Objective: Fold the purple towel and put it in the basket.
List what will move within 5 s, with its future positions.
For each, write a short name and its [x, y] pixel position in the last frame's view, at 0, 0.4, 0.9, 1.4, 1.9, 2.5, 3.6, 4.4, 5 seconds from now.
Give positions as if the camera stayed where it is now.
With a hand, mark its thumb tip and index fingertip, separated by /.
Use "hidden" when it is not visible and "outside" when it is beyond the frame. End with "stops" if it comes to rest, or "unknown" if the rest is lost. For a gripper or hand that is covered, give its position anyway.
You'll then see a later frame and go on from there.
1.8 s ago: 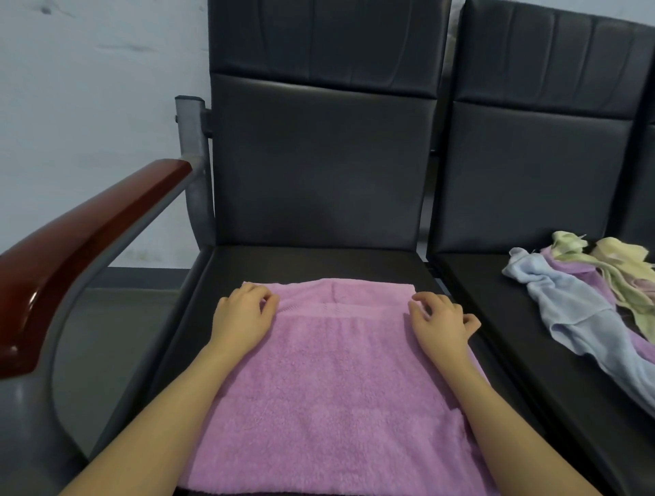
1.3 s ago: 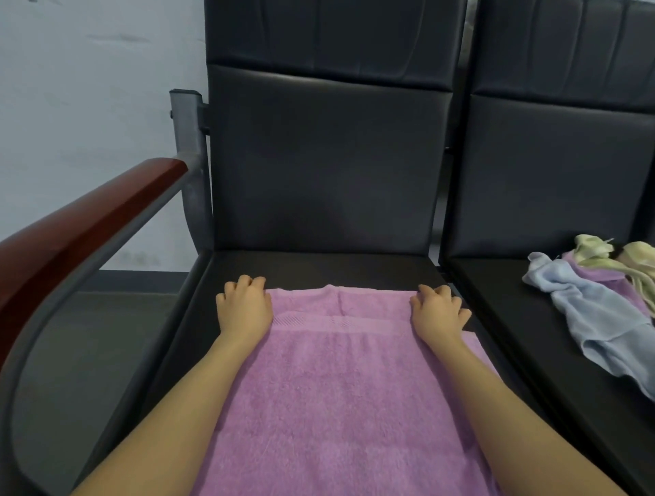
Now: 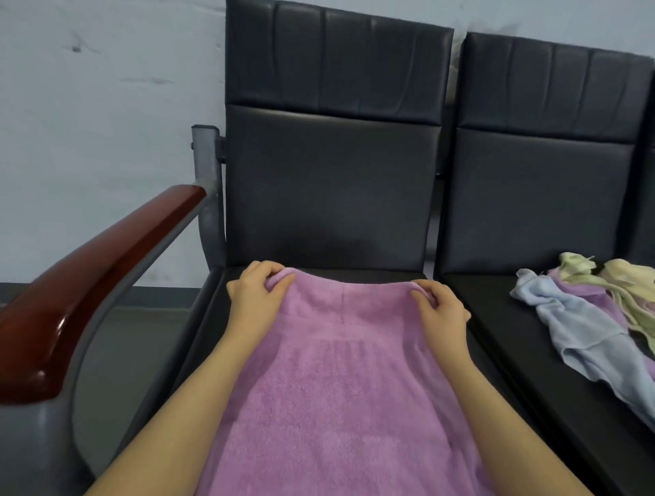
purple towel: [343, 389] [367, 404] [365, 417] [359, 425] [362, 413] [365, 336] [363, 371] [369, 242] [365, 370]
left hand: [287, 273]/[289, 277] [284, 276]/[291, 281] [277, 319]/[280, 324] [281, 321]/[283, 312] [281, 306]/[280, 309] [199, 208]/[209, 196] [174, 209]/[176, 217] [232, 115]/[235, 117] [204, 333]/[207, 331]
right hand: [415, 289]/[406, 287] [475, 294]/[467, 291] [471, 344]/[458, 341] [451, 343]/[447, 343] [458, 324]/[455, 311] [568, 225]/[560, 200] [611, 235]/[590, 239] [558, 137]/[550, 139] [542, 329]/[536, 327]

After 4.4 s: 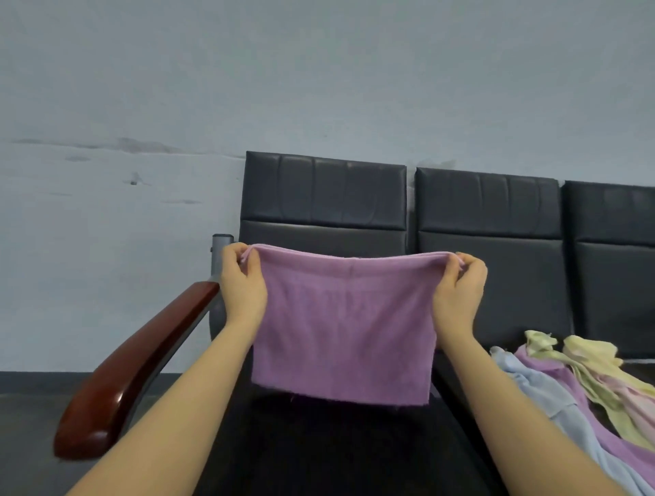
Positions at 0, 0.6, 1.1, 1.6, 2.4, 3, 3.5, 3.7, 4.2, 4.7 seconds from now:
purple towel: [345, 327] [348, 436] [345, 459] [345, 447] [335, 464] [335, 464] [339, 480] [332, 488] [341, 493] [360, 489]
left hand: [252, 249]/[253, 249] [222, 400]/[223, 399] [246, 403]/[245, 409] [263, 373]/[257, 373] [316, 458]/[300, 425] [259, 459]/[249, 429] [233, 461]/[237, 429] [225, 430]/[231, 403] [323, 446]/[332, 433] [402, 435]/[401, 403]
right hand: [456, 257]/[453, 257] [467, 391]/[464, 391] [438, 403]/[437, 406] [419, 379]/[419, 384] [353, 455]/[361, 424] [331, 468]/[332, 449] [305, 492]/[311, 450] [274, 494]/[286, 452] [377, 479]/[372, 470] [422, 445]/[413, 436]

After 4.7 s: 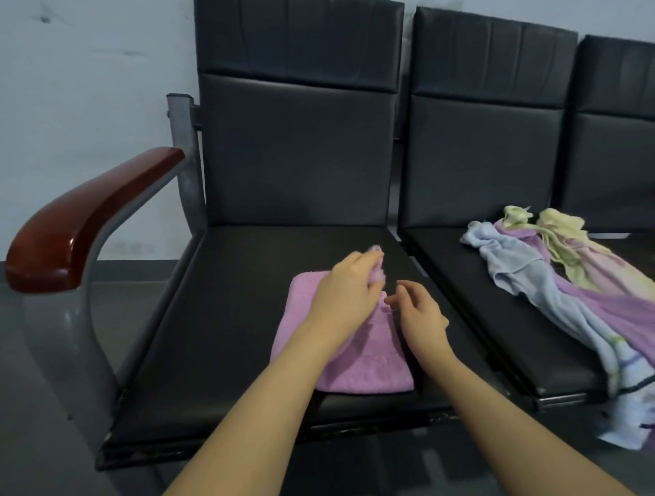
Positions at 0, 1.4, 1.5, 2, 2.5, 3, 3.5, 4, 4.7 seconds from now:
purple towel: [341, 335] [341, 325] [339, 322] [342, 314] [342, 311] [342, 313] [344, 312] [345, 309] [351, 313]
left hand: [382, 272]/[383, 246] [314, 312]/[309, 309] [310, 326]/[311, 313] [312, 360]/[314, 355] [308, 371]/[310, 358] [312, 378]/[309, 367] [330, 383]/[324, 371] [314, 355]/[319, 340] [309, 321]/[299, 295]
right hand: [401, 285]/[392, 281] [337, 296]/[331, 284] [330, 304]/[325, 286] [374, 322]/[380, 311] [370, 367]/[366, 356] [362, 377]/[361, 357] [355, 364]/[350, 367] [360, 354]/[356, 351] [397, 341]/[397, 336]

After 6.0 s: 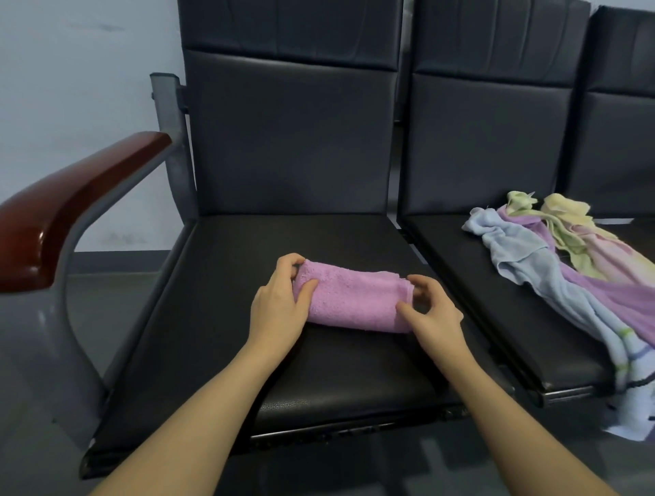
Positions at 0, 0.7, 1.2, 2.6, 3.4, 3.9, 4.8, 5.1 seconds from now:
purple towel: [354, 299] [349, 300] [357, 310] [340, 328] [90, 327] outside outside outside
left hand: [315, 280]/[304, 259] [303, 273]/[292, 257] [335, 285]/[337, 276] [307, 315]/[303, 281] outside outside outside outside
right hand: [399, 306]/[403, 278] [395, 282]/[406, 252] [395, 286]/[380, 280] [377, 321]/[370, 295] [104, 312]/[83, 291] outside outside outside

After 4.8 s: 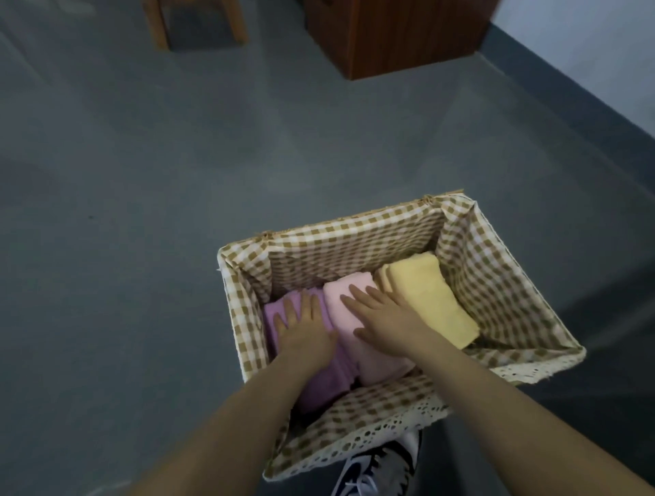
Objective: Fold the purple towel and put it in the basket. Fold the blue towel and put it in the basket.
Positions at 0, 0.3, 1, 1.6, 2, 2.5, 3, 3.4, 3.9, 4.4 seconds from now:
left hand: [334, 324]/[313, 289] [347, 317]/[329, 285] [511, 244]/[506, 210] unknown
right hand: [353, 325]/[342, 288] [352, 321]/[346, 285] [566, 275]/[547, 245] unknown

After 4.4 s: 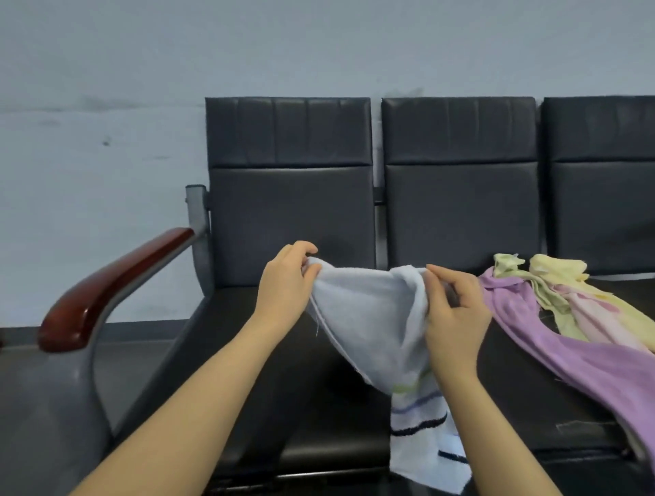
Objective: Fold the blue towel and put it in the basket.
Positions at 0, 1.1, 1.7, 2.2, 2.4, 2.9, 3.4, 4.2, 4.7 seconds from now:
light blue striped towel: [394, 353] [330, 399] [307, 409] [263, 382] [243, 351] [252, 318] [260, 368] [243, 308] [245, 331]
left hand: [314, 260]/[315, 246] [265, 359]/[261, 333] [240, 331]/[242, 321] [216, 247]/[226, 237] [209, 200]/[215, 182] [173, 160]/[183, 135] [180, 213]/[192, 203] [140, 156]/[150, 143] [137, 204]/[140, 183]
right hand: [428, 274]/[427, 269] [313, 350]/[309, 334] [306, 332]/[294, 332] [309, 259]/[302, 258] [324, 208]/[315, 203] [373, 159]/[379, 128] [367, 241]/[364, 224] [393, 165]/[402, 131] [400, 207]/[396, 202]

